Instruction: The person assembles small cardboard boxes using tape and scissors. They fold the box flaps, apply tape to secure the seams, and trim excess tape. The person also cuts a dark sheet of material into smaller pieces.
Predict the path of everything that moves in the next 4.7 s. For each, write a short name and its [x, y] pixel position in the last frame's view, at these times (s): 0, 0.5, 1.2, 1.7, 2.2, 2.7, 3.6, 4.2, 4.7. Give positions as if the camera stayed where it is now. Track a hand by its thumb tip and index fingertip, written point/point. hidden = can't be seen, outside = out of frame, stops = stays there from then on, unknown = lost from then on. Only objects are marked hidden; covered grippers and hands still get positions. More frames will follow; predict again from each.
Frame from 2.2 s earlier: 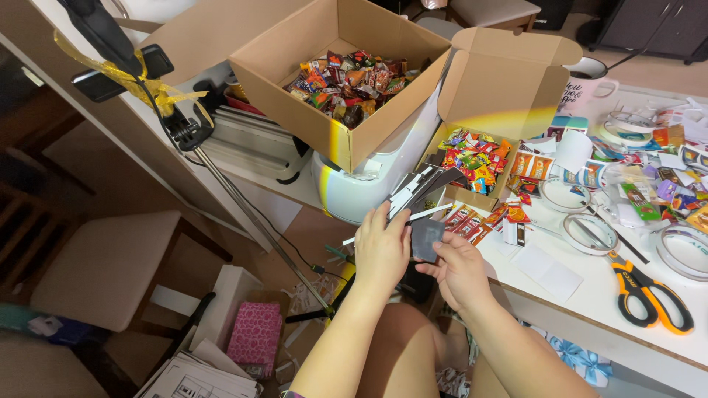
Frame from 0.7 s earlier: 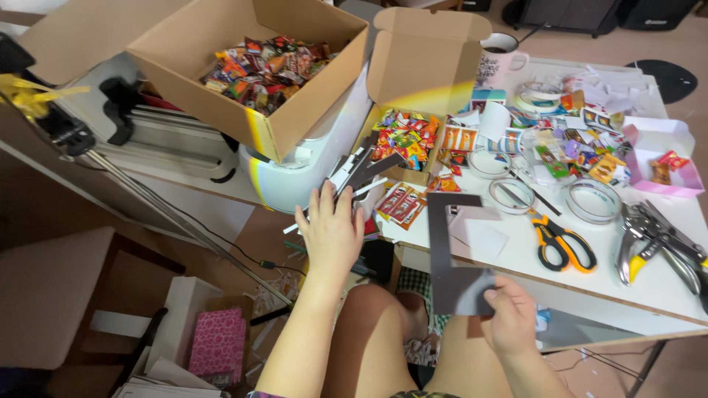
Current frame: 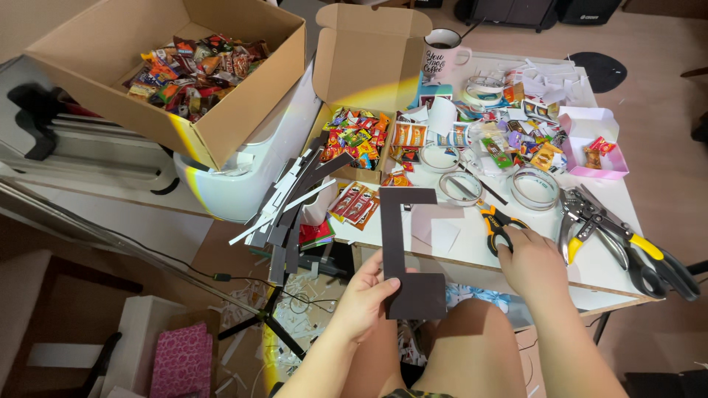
dark notched sheet: [398, 260] [414, 258] [419, 273] [414, 277] [443, 253] [483, 271] [476, 209] [484, 228] [484, 229]
orange and black scissors: [492, 218] [504, 230] [532, 229] [544, 221] [515, 237] [568, 277] [469, 301] [461, 300] [462, 297]
thin tape roll: [460, 188] [460, 188] [532, 201] [494, 209] stops
left hand: [399, 281]/[398, 249] [403, 288]/[416, 259] [418, 260]/[425, 241] [410, 264]/[409, 251] [435, 263]/[423, 234] [407, 236]/[429, 224] [422, 205]/[464, 191] [431, 222]/[446, 203] [432, 223]/[451, 203]
right hand: [503, 247]/[507, 228] [517, 254]/[519, 233] [562, 238]/[523, 238] [559, 247]/[561, 243] [488, 269]/[497, 240] [533, 282]/[592, 255] [480, 333]/[472, 346] [463, 329]/[452, 322] [463, 327]/[457, 327]

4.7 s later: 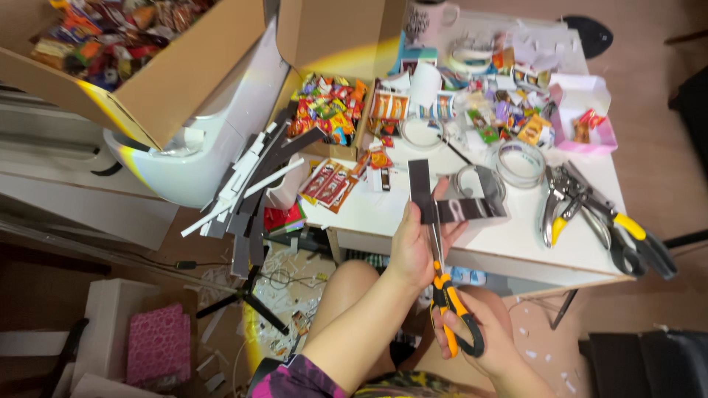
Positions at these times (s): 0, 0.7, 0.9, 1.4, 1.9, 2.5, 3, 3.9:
dark notched sheet: [467, 209] [479, 213] [481, 212] [500, 209] [497, 217] stops
orange and black scissors: [442, 282] [451, 288] [452, 286] [463, 274] [492, 254] [388, 312] [371, 312] [389, 326]
small dark rectangular strip: hidden hidden hidden [448, 189] [441, 232] [357, 252] [330, 257] [332, 264]
left hand: [412, 203]/[432, 180] [431, 207]/[446, 191] [434, 204]/[448, 188] [438, 204]/[449, 194] [438, 241]/[441, 231] [336, 249]/[346, 245] [280, 242]/[333, 217] [288, 253]/[331, 225]
right hand: [443, 312]/[436, 310] [443, 317]/[441, 311] [444, 314]/[443, 305] [462, 301]/[455, 309] [502, 275]/[473, 260] [395, 343]/[380, 318] [378, 340]/[358, 313] [399, 362]/[378, 328]

